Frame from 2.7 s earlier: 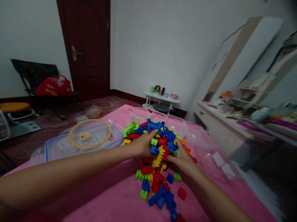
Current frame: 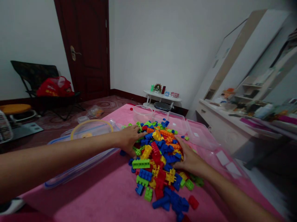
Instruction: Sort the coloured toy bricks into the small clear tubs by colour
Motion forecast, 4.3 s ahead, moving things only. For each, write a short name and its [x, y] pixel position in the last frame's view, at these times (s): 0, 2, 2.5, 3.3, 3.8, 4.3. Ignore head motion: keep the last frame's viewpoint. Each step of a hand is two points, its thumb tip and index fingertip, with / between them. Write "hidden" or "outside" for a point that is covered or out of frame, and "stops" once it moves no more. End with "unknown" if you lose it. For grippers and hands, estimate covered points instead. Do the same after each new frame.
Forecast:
left hand: [135, 159]/[149, 134] [151, 128]/[144, 124] [155, 130]/[155, 132] [139, 175]/[145, 144] [159, 135]/[156, 128] unknown
right hand: [173, 165]/[176, 137] [170, 130]/[176, 130] [162, 129]/[160, 122] [172, 170]/[179, 147] [168, 144]/[168, 123] [160, 119]/[161, 119]

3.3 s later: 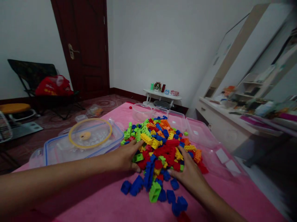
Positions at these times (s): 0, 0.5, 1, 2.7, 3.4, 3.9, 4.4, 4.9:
pile of mixed coloured toy bricks: [159, 148] [157, 148] [155, 152] [148, 135] [155, 141] [152, 137] [153, 139] [156, 145]
left hand: [137, 173]/[144, 142] [157, 133]/[154, 126] unknown
right hand: [171, 168]/[178, 145] [166, 142]/[166, 121] [159, 118]/[160, 118] unknown

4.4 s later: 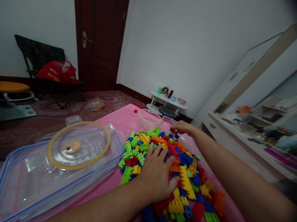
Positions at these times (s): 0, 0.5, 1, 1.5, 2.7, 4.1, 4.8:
pile of mixed coloured toy bricks: [165, 170] [169, 184] [176, 198] [175, 198] [183, 205] [174, 198] [174, 198]
handful of yellow bricks: hidden hidden hidden hidden hidden [196, 168] [191, 178]
left hand: [183, 180]/[177, 158] [181, 179]/[177, 159] [187, 184]/[179, 164] outside [173, 134]/[173, 135] [148, 157]/[150, 154] [140, 161]/[146, 154]
right hand: [169, 126]/[171, 131] [183, 138]/[184, 141] outside outside [167, 180]/[159, 179] [202, 174]/[200, 163] [199, 184]/[201, 179]

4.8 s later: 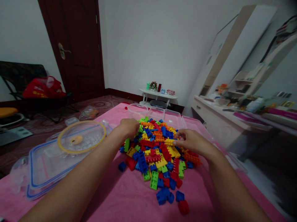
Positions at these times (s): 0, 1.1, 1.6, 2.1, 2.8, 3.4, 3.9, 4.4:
handful of yellow bricks: [171, 142] [170, 125] [169, 128] [177, 125] [173, 119] stops
orange bricks: hidden hidden hidden hidden hidden [165, 132] [173, 128] [209, 144]
left hand: [131, 138]/[136, 134] [163, 127]/[158, 128] [168, 132]/[163, 130] [148, 122]/[149, 122] [151, 131]/[154, 130] [152, 131]/[156, 131] [154, 132]/[154, 133] [152, 138]/[154, 137]
right hand: [174, 143]/[177, 140] [165, 131]/[167, 132] [164, 133]/[165, 132] [171, 125]/[174, 126] [162, 139]/[157, 131] [165, 136]/[164, 136] [173, 131]/[173, 128] [210, 140]/[212, 138]

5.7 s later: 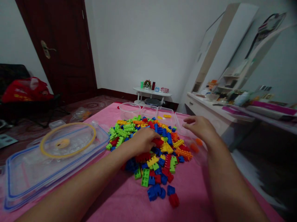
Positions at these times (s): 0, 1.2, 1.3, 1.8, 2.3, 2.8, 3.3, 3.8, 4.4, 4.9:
handful of red bricks: [157, 142] [133, 118] [133, 118] [139, 118] [142, 105] [149, 103] [150, 106] [143, 98] [149, 111] [149, 111]
left hand: [155, 143]/[160, 139] [137, 115]/[137, 116] [136, 115]/[137, 116] [143, 113]/[145, 117] [147, 104]/[145, 105] [153, 105]/[149, 103] [156, 107]/[151, 105] [148, 102]/[144, 100] [152, 106]/[147, 100] [146, 116]/[145, 116]
right hand: [179, 126]/[179, 123] [155, 134]/[149, 127] [155, 136]/[148, 129] [148, 127]/[144, 120] [173, 112]/[171, 111] [178, 111]/[176, 109] [175, 112]/[174, 111] [173, 113]/[171, 112] stops

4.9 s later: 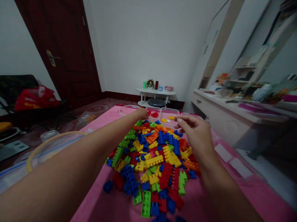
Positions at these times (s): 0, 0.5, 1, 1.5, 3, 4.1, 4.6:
handful of green bricks: hidden hidden hidden hidden hidden [130, 132] [137, 136]
right hand: [177, 119]/[175, 118] [176, 120]/[174, 118] [169, 137]/[168, 131] [166, 138]/[167, 136] [163, 124]/[162, 122] [146, 142]/[142, 140] [138, 145]/[140, 128]

